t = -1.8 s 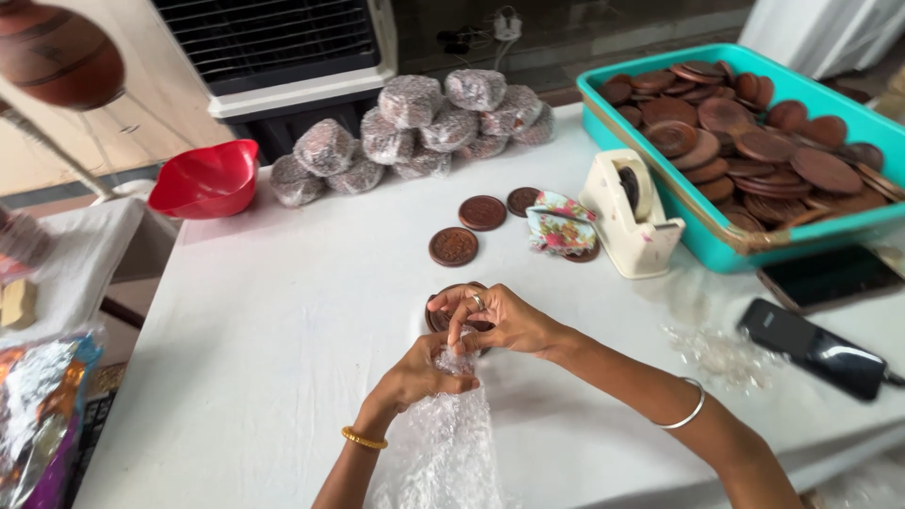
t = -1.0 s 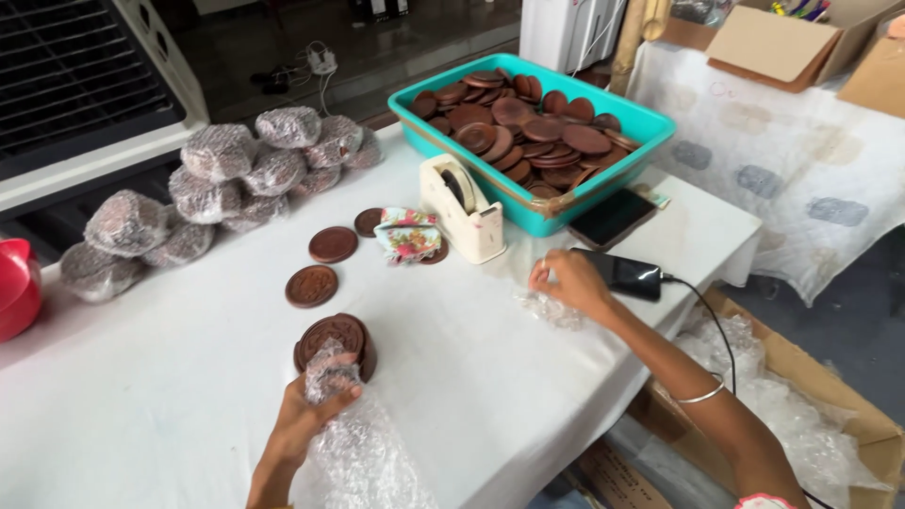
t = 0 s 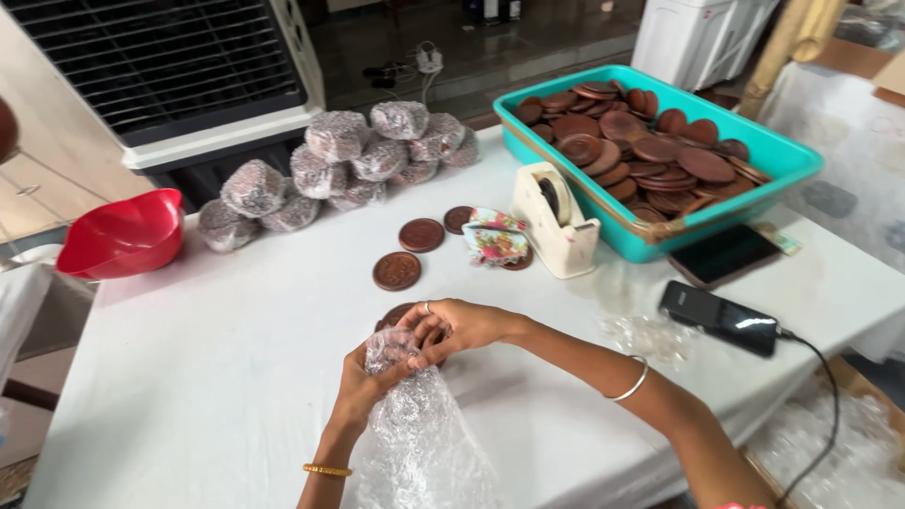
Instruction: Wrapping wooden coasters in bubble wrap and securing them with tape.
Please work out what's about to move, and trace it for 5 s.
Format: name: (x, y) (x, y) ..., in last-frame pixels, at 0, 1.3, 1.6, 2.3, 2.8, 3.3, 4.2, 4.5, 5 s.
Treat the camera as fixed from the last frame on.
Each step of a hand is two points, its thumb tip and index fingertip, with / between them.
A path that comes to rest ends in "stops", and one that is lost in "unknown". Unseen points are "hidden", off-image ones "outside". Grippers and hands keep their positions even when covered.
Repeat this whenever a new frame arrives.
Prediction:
clear bubble wrap sheet: (417, 428) (419, 400) (418, 422) (410, 428) (418, 427) (405, 424) (382, 450) (387, 463) (407, 447)
left hand: (416, 363)/(408, 340) (350, 347)/(342, 334) (374, 361)/(354, 332) (374, 354)/(371, 348) (384, 360)/(381, 356) (386, 355)/(395, 360) (400, 370)/(406, 382) (411, 391)/(413, 401) (424, 373)/(433, 380)
right hand: (420, 360)/(402, 323) (420, 289)/(420, 273) (380, 305)/(375, 290) (384, 338)/(385, 332) (380, 340)/(381, 336) (386, 327)/(390, 327) (396, 341)/(396, 338) (403, 332)/(402, 328) (523, 284)/(519, 278)

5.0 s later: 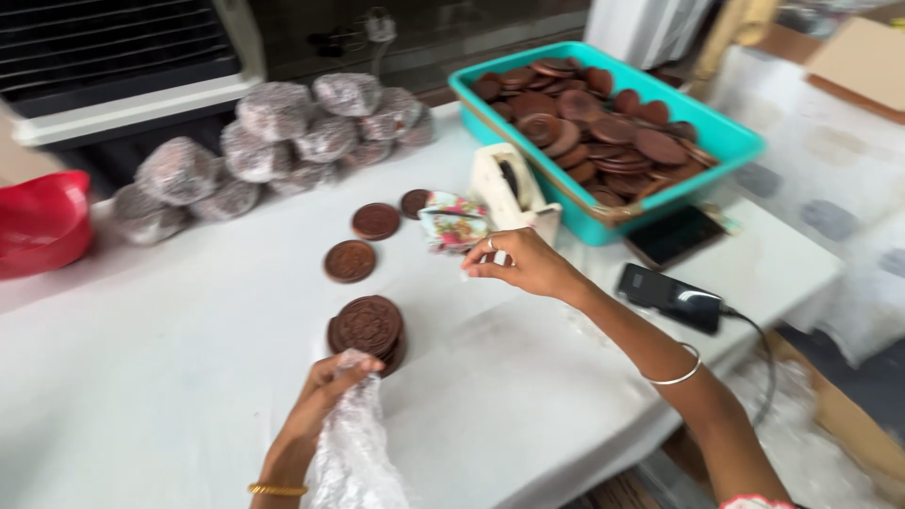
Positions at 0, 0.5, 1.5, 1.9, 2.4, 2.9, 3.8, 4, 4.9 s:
clear bubble wrap sheet: (353, 444) (370, 417) (393, 421) (374, 380) (394, 377) (412, 393) (402, 378) (407, 381) (413, 384)
left hand: (369, 367)/(379, 374) (374, 351)/(384, 358) (353, 342)/(334, 319) (326, 342)/(314, 323) (327, 339)/(328, 336) (339, 325)/(357, 332) (307, 314)/(307, 310) (322, 319)/(322, 315) (327, 309)/(338, 312)
right hand: (468, 273)/(464, 266) (588, 305)/(590, 301) (363, 329)/(353, 316) (369, 251)/(373, 260) (393, 243)/(398, 236) (364, 327)/(352, 304) (379, 285)/(370, 267) (363, 312)/(341, 278) (363, 304)/(357, 304)

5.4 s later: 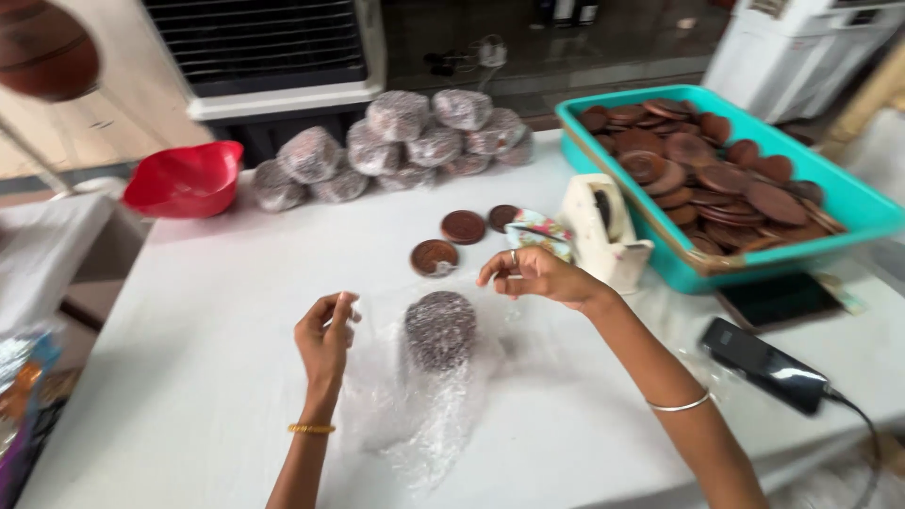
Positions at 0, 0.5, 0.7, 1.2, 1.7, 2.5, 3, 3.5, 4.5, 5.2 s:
clear bubble wrap sheet: (421, 382) (420, 371) (423, 376) (430, 394) (425, 403) (424, 380) (409, 356) (414, 326) (408, 335) (431, 390)
left hand: (342, 294)/(352, 297) (356, 304)/(361, 305) (361, 304)/(367, 305) (373, 303)/(381, 303) (360, 304)/(372, 308) (352, 303)/(355, 324) (339, 308)/(337, 318) (333, 310)/(328, 312) (325, 310)/(322, 313) (363, 320)/(361, 322)
right hand: (498, 290)/(488, 287) (637, 359)/(637, 346) (646, 356)/(642, 323) (518, 278)/(525, 261) (405, 347)/(402, 312) (428, 357)/(418, 307) (426, 319)/(445, 291) (432, 284)/(438, 273) (448, 276)/(470, 258) (444, 363)/(434, 328)

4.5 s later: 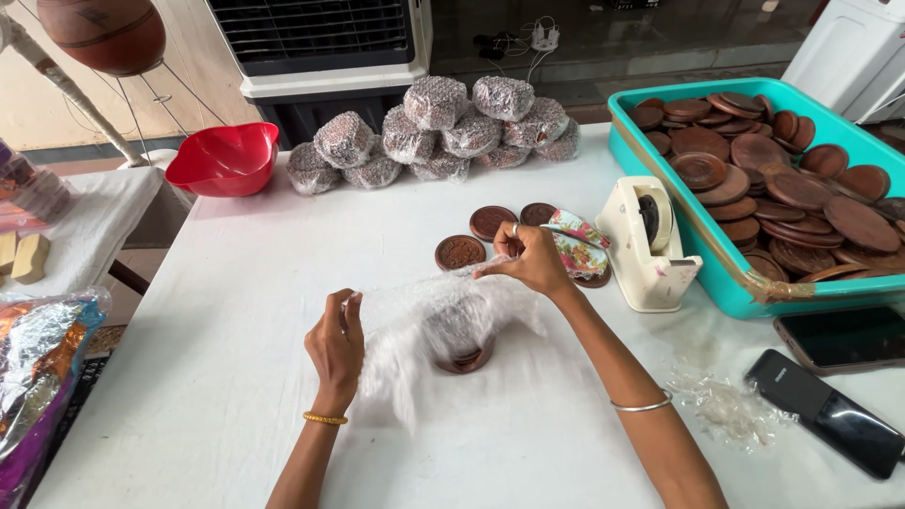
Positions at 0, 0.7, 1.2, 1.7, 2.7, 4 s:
clear bubble wrap sheet: (436, 328) (454, 387) (451, 389) (449, 363) (444, 363) (473, 398)
left hand: (355, 296)/(352, 299) (392, 310)/(390, 311) (422, 329)/(403, 312) (393, 318)/(396, 305) (371, 303)/(366, 313) (433, 331)/(433, 322)
right hand: (481, 272)/(505, 254) (470, 361)/(463, 324) (417, 318)/(429, 310) (446, 260)/(454, 283) (463, 246)/(467, 284) (430, 281)/(441, 259)

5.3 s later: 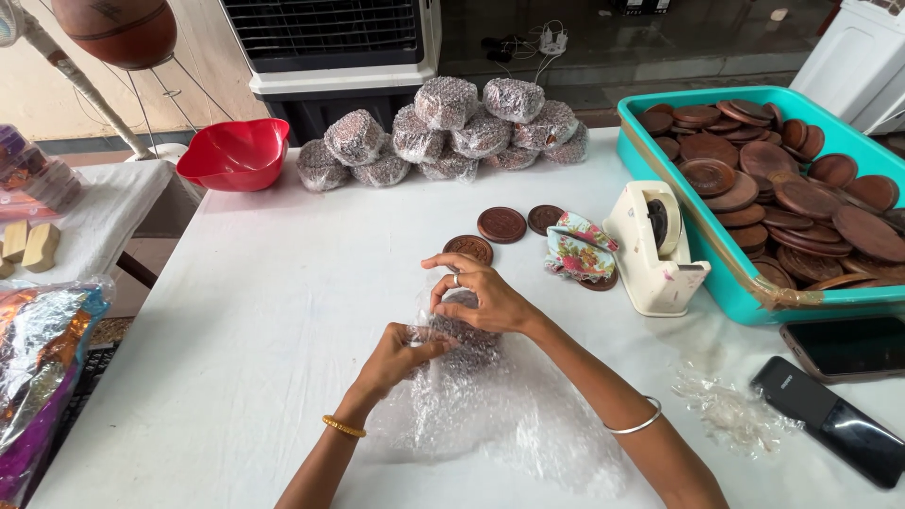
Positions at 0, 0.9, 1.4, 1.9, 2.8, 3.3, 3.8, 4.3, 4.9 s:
clear bubble wrap sheet: (481, 403) (506, 434) (501, 444) (493, 439) (466, 425) (440, 411) (440, 414) (449, 397) (459, 360)
left hand: (444, 344)/(452, 343) (462, 376)/(468, 369) (460, 371)/(467, 358) (453, 363)/(461, 347) (419, 319)/(432, 325) (402, 310)/(414, 288) (402, 313)/(407, 280) (389, 305)/(405, 300) (382, 315)/(388, 307)
right hand: (438, 316)/(437, 308) (643, 299)/(647, 293) (679, 432)/(681, 414) (487, 344)/(489, 294) (441, 317)/(454, 246) (444, 317)/(439, 307) (441, 337)/(424, 296) (455, 335)/(442, 315) (480, 273)/(474, 272)

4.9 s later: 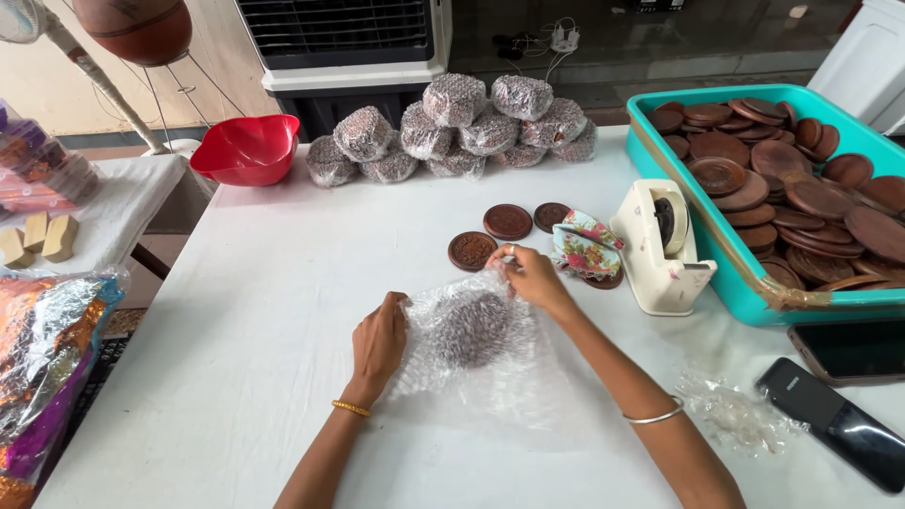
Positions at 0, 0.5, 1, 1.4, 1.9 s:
left hand: (398, 307)/(403, 299) (411, 322)/(419, 296) (387, 301)/(399, 326) (385, 306)/(376, 321) (411, 300)/(416, 282)
right hand: (495, 267)/(489, 266) (470, 278)/(485, 266) (472, 273)/(482, 268) (461, 325)/(456, 296) (503, 372)/(451, 291)

